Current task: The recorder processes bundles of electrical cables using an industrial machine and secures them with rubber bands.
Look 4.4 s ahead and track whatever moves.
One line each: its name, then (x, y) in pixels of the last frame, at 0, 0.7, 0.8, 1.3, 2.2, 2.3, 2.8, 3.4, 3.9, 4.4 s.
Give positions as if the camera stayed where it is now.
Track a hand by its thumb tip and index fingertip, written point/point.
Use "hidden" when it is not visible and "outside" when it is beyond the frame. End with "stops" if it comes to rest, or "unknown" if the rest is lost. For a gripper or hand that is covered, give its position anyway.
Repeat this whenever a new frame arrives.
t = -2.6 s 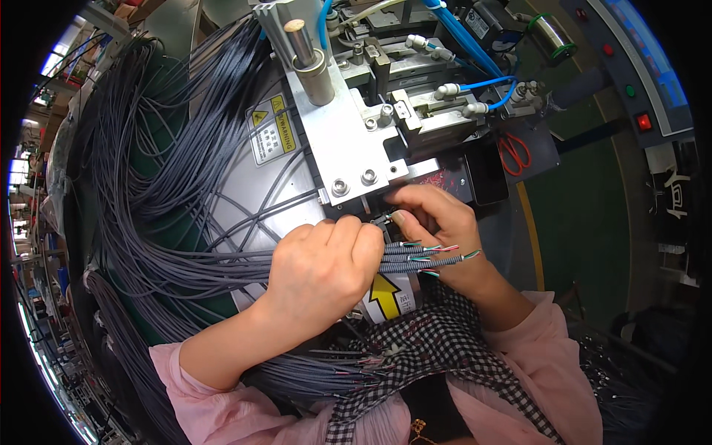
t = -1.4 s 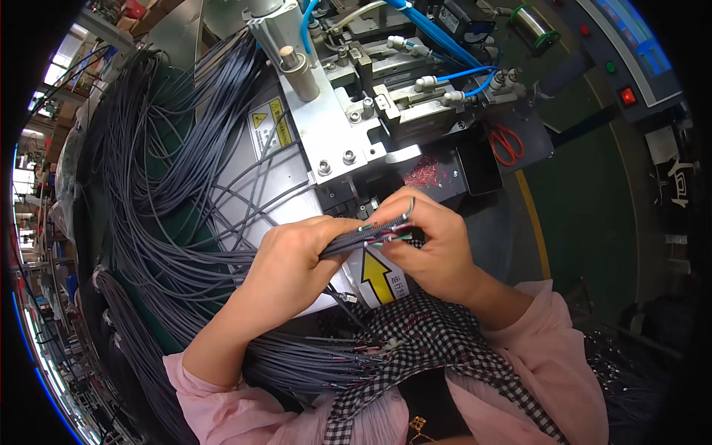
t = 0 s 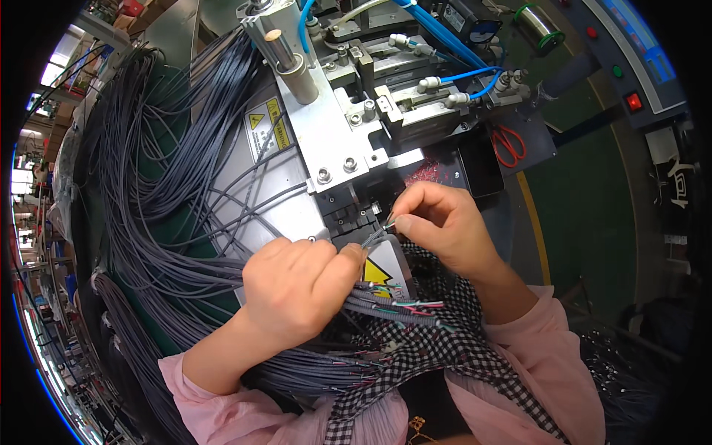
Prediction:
bundle of gray cables: (225, 274) (240, 265) (240, 265) (231, 262) (221, 259) (226, 260) (228, 258) (229, 268) (240, 262) (240, 260)
left hand: (346, 265)/(346, 255) (347, 242)/(344, 241) (347, 242)/(345, 240) (335, 245)/(349, 226) (340, 250)/(345, 230) (342, 244)/(337, 233) (351, 251)/(338, 244) (348, 254)/(349, 245) (345, 244)/(343, 243) (347, 240)/(343, 249)
right hand: (395, 219)/(393, 220) (385, 200)/(390, 204) (384, 200)/(388, 205) (384, 203)/(381, 208) (383, 229)/(380, 214) (384, 225)/(381, 213) (393, 209)/(394, 206) (390, 217)/(392, 216) (386, 207)/(391, 208) (390, 204)/(387, 193)

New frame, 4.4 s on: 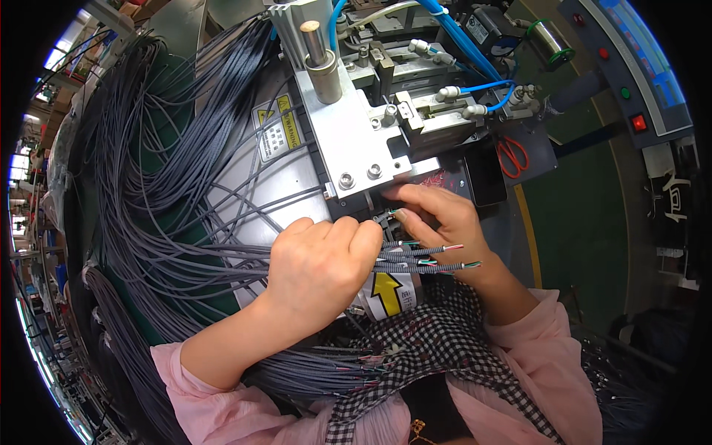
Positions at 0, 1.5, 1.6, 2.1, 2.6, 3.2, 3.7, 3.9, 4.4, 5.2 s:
bundle of gray cables: (245, 263) (229, 262) (232, 263) (235, 260) (226, 264) (245, 258) (246, 254) (242, 255) (218, 247) (233, 253)
left hand: (357, 246)/(353, 255) (367, 255)/(363, 237) (366, 252)/(357, 241) (354, 261)/(355, 256) (353, 260)/(354, 252) (368, 241)/(350, 253) (357, 239)/(354, 248) (353, 240)/(354, 237) (322, 239)/(336, 209) (363, 260)/(352, 253)
right hand: (400, 211)/(397, 200) (400, 230)/(399, 222) (402, 226)/(401, 218) (401, 228)/(400, 223) (406, 238)/(403, 236) (396, 217)/(401, 219) (399, 211)/(399, 210) (393, 210)/(391, 216) (401, 216)/(402, 208) (391, 243)/(388, 234)

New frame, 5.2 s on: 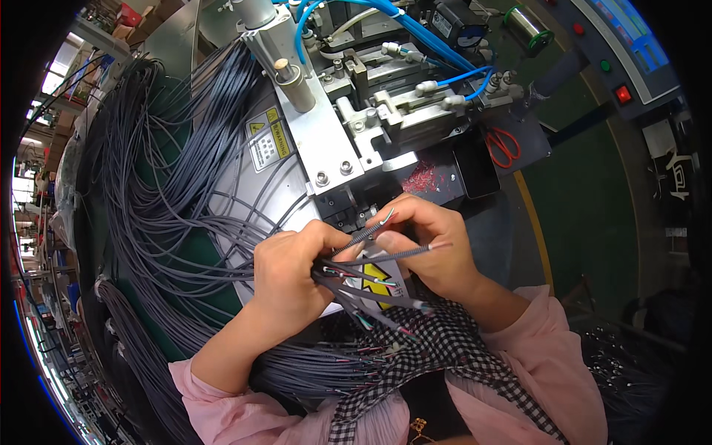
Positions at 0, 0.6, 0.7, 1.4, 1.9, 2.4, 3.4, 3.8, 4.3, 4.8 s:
bundle of gray cables: (234, 254) (239, 259) (239, 258) (247, 251) (250, 245) (250, 245) (226, 245) (216, 243) (233, 245) (240, 247)
left hand: (354, 254)/(343, 248) (361, 255)/(353, 248) (361, 258)/(354, 250) (357, 242)/(354, 244) (354, 235)/(351, 237) (358, 235)/(354, 238) (315, 255)/(337, 231) (318, 240)/(328, 212) (355, 248)/(353, 234) (357, 243)/(351, 239)
right hand: (379, 236)/(375, 228) (391, 223)/(389, 222) (395, 230)/(391, 230) (386, 214)/(390, 216) (383, 210)/(389, 211) (383, 209)/(384, 205) (384, 206)/(383, 213) (393, 214)/(390, 211) (374, 232)/(369, 222) (388, 219)/(384, 210)

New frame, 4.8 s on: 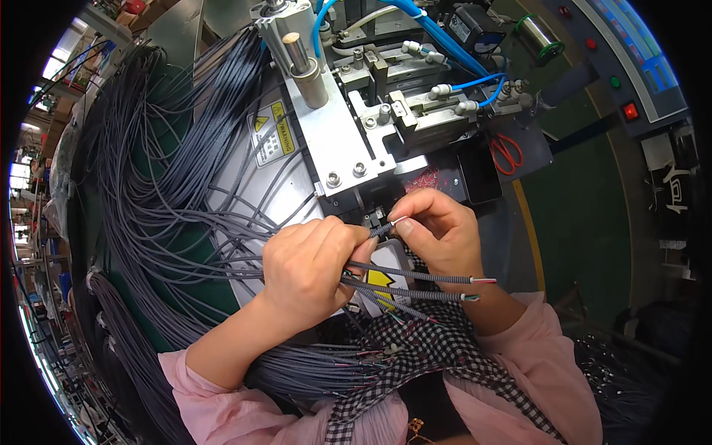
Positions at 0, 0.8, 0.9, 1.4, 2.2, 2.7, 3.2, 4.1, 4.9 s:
bundle of gray cables: (243, 247) (246, 251) (247, 250) (245, 251) (252, 245) (252, 244) stops
left hand: (363, 246)/(358, 242) (361, 261)/(362, 251) (362, 262)/(362, 252) (360, 255)/(364, 250) (354, 245)/(357, 241) (355, 243)/(358, 239) (359, 238)/(357, 240) (357, 243)/(359, 234) (359, 235)/(361, 232)
right hand: (395, 223)/(392, 214) (402, 229)/(393, 218) (403, 227)/(393, 219) (400, 221)/(393, 220) (388, 212)/(392, 212) stops

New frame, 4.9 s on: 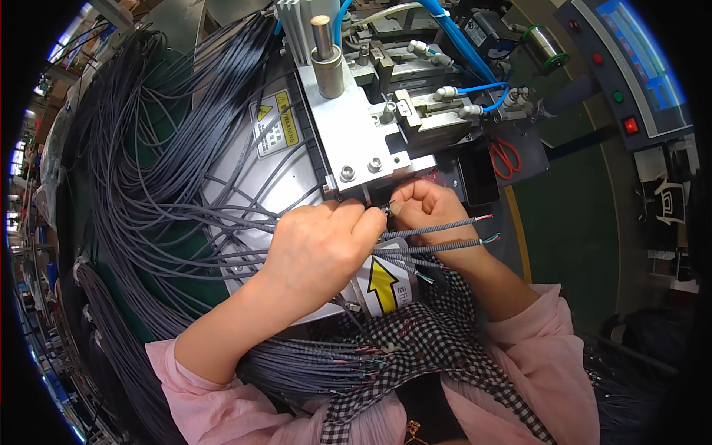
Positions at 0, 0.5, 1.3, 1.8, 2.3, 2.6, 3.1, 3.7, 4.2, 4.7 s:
bundle of gray cables: (249, 234) (250, 233) (215, 237) (219, 236) (239, 245) (240, 246) (239, 247) (245, 236) (247, 239) (234, 238)
left hand: (359, 234)/(362, 230) (360, 232)/(361, 230) (314, 247)/(333, 220) (334, 246)/(335, 230) (369, 239)/(361, 236) (369, 235)/(357, 234) (370, 254)/(364, 251) (350, 242)/(357, 242) (349, 243)/(357, 236) (345, 236)/(359, 221)
right hand: (390, 207)/(389, 207) (395, 205)/(397, 208) (403, 223)/(402, 213) (449, 234)/(448, 207) (400, 220)/(396, 211) (398, 218)/(396, 211) (405, 236)/(398, 231) (393, 213)/(396, 216) (391, 207)/(393, 207) (391, 207)/(390, 214)

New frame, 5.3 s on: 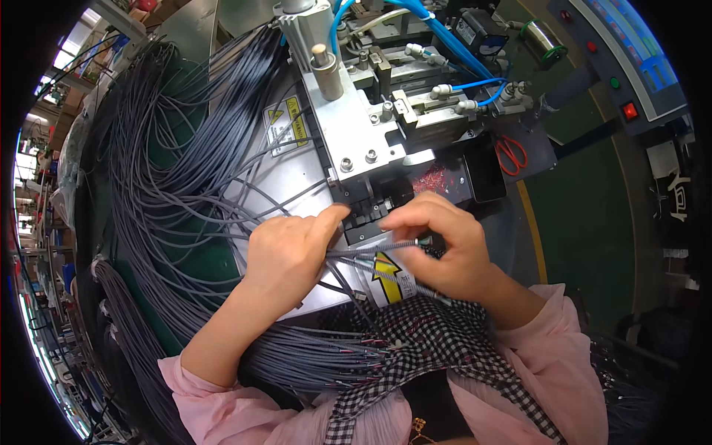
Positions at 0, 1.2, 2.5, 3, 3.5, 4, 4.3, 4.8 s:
bundle of gray cables: (229, 231) (249, 229) (242, 230) (261, 223) (266, 222) (266, 219) (261, 218) (230, 215)
left hand: (327, 238)/(342, 211) (367, 230)/(364, 233) (369, 237)/(363, 233) (375, 225)/(359, 236) (376, 219)/(362, 228) (375, 220)/(363, 228) (359, 231)/(365, 218) (324, 238)/(335, 210)
right hand: (397, 233)/(390, 218) (401, 213)/(397, 211) (403, 211)/(401, 213) (398, 212)/(401, 210) (394, 203)/(396, 204) (401, 196)/(404, 194) (395, 204)/(395, 208) (402, 201)/(403, 202)

